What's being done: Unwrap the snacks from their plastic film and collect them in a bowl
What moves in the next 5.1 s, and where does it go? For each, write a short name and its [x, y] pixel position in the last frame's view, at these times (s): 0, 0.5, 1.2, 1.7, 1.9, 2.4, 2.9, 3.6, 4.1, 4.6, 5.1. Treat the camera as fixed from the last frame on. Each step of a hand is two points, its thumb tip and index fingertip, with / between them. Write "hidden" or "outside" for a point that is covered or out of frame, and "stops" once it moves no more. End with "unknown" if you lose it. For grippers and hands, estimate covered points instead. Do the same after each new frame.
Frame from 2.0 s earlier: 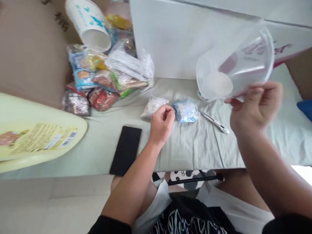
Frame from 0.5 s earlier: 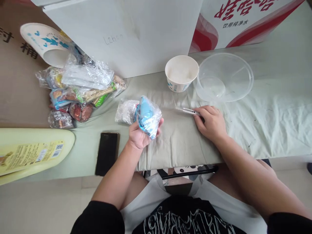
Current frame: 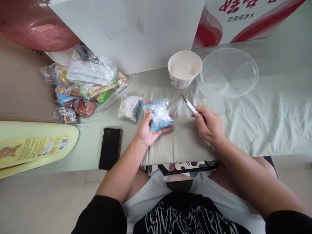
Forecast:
bunch of blue snack packets: [158, 114] [156, 109] [168, 126] [169, 126] [169, 126] [168, 125] [159, 113] [172, 122] [172, 117] [171, 124] [171, 123]
white utility knife: [192, 108] [183, 116] [189, 130] [187, 133] [190, 130] [193, 120] [197, 109] [198, 119] stops
clear plastic film: [158, 113] [156, 108] [169, 124] [170, 124] [170, 124] [169, 124] [158, 113] [173, 122] [174, 122] [169, 140] [167, 142]
left hand: [150, 109]/[161, 105] [161, 113]/[158, 101] [171, 123]/[174, 113] [172, 124]/[174, 114] [172, 124]/[174, 113] [172, 125]/[175, 113] [147, 105]/[157, 103] [169, 129]/[162, 116] [167, 119]/[162, 108] [167, 116]/[170, 116] [168, 115]/[174, 114]
right hand: [195, 114]/[189, 112] [185, 121]/[183, 117] [190, 133]/[193, 130] [193, 137]/[192, 130] [196, 133]/[197, 127] [200, 114]/[204, 111] [201, 113]/[210, 112] [182, 129]/[179, 127] [182, 132]/[181, 133] [184, 129]/[182, 126] [203, 114]/[211, 102]

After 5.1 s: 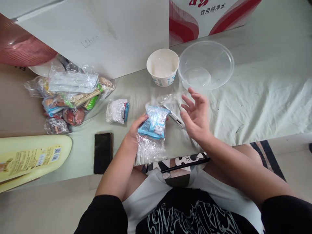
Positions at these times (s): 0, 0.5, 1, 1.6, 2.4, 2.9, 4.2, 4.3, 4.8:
bunch of blue snack packets: [155, 122] [157, 129] [158, 128] [165, 124] [152, 127] [156, 126] [151, 119] [153, 117] [157, 117]
clear plastic film: [152, 142] [164, 128] [168, 121] [174, 110] [164, 119] [158, 125] [154, 111] [154, 109] [155, 107]
left hand: [150, 115]/[158, 113] [157, 125]/[162, 119] [152, 120]/[156, 120] [156, 125]/[162, 113] [143, 125]/[161, 118] [161, 117]/[163, 125] [143, 108]/[157, 103] [146, 109]/[158, 105] [148, 111]/[154, 101]
right hand: [181, 110]/[188, 98] [179, 112]/[181, 118] [189, 98]/[188, 104] [180, 103]/[182, 112] [170, 126]/[169, 119] [165, 124]/[165, 126] [165, 127]/[155, 120] [165, 126]/[155, 123] [170, 123]/[160, 106]

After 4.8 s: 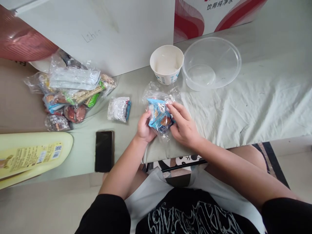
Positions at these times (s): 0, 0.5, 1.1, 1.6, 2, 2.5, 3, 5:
bunch of blue snack packets: [160, 115] [160, 118] [162, 115] [190, 102] [206, 58] stops
clear plastic film: [158, 105] [159, 107] [148, 106] [154, 109] [158, 106] [166, 142] [165, 123] [176, 101]
left hand: [151, 109]/[157, 99] [156, 112]/[161, 107] [141, 106]/[147, 94] [142, 106]/[148, 96] [144, 108]/[154, 99] [157, 122]/[174, 131] [142, 118]/[153, 101] [127, 115]/[139, 116]
right hand: [174, 121]/[164, 104] [163, 128]/[159, 110] [165, 123]/[165, 109] [187, 109]/[199, 102] unknown

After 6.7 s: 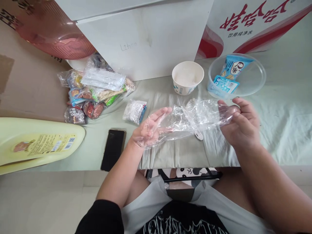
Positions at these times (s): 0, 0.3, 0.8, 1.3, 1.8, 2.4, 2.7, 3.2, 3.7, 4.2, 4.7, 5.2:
clear plastic film: [188, 120] [175, 125] [180, 123] [174, 135] [174, 136] [185, 112] [178, 120] [180, 128] [179, 125] [182, 125] [177, 138] [179, 129]
right hand: [230, 113]/[238, 101] [219, 129]/[225, 101] [219, 126]/[219, 124] [201, 129]/[201, 112] [189, 150]/[195, 146] [193, 125]/[201, 127] [193, 128]/[196, 116] [198, 133]/[200, 119] [194, 129]/[187, 127] [198, 128]/[194, 127] [189, 137]/[193, 139] [196, 131]/[202, 118]

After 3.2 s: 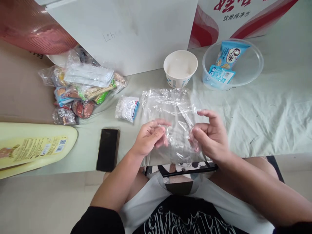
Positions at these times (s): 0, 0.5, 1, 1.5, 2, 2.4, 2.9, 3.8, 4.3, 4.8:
clear plastic film: [173, 125] [173, 121] [176, 121] [171, 135] [172, 125] [171, 128] [175, 130] [174, 128] [172, 128] [176, 129]
left hand: [167, 129]/[172, 127] [165, 123]/[166, 117] [164, 122]/[165, 120] [165, 131]/[165, 132] [160, 115]/[156, 117] [158, 115]/[154, 118] [163, 119]/[161, 122] [158, 118]/[156, 120] [169, 124]/[168, 122] [173, 130]/[170, 125]
right hand: [191, 128]/[193, 114] [188, 124]/[181, 123] [193, 123]/[188, 122] [183, 133]/[187, 135] [190, 126]/[195, 113] [194, 123]/[193, 120] [189, 122]/[189, 122] [181, 133]/[186, 107] [179, 134]/[181, 135] [183, 126]/[178, 128]

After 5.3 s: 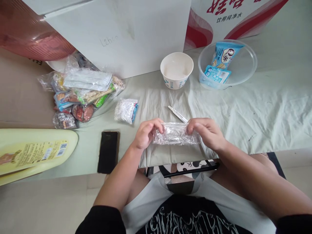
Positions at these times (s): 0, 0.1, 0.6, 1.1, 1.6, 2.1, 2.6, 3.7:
clear plastic film: [175, 133] [175, 129] [176, 119] [177, 128] [184, 129] [179, 130] [176, 135] [175, 132]
left hand: [158, 124]/[160, 134] [168, 128]/[163, 131] [174, 129]/[171, 119] [171, 126]/[165, 127] [177, 135]/[178, 116] [171, 127]/[171, 116] [174, 132]/[169, 115] [171, 132]/[164, 134]
right hand: [191, 123]/[191, 136] [182, 127]/[188, 130] [177, 131]/[185, 132] [181, 127]/[183, 128] [179, 137]/[185, 139] [174, 134]/[177, 119] [175, 133]/[172, 128] [172, 137]/[175, 132]

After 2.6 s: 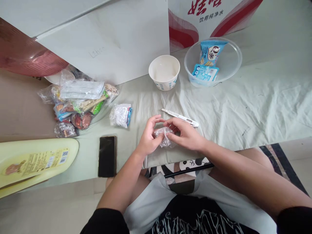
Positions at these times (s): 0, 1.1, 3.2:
white utility knife: [181, 118] [181, 118] [188, 110]
clear plastic film: [165, 136] [164, 133] [171, 76]
white film-wrapped snack bundle: [121, 115] [121, 115] [168, 117]
left hand: [166, 133]/[161, 116] [163, 133]/[157, 136] [170, 129]/[159, 98]
right hand: [167, 134]/[164, 129] [164, 138]/[167, 133] [176, 120]/[177, 111]

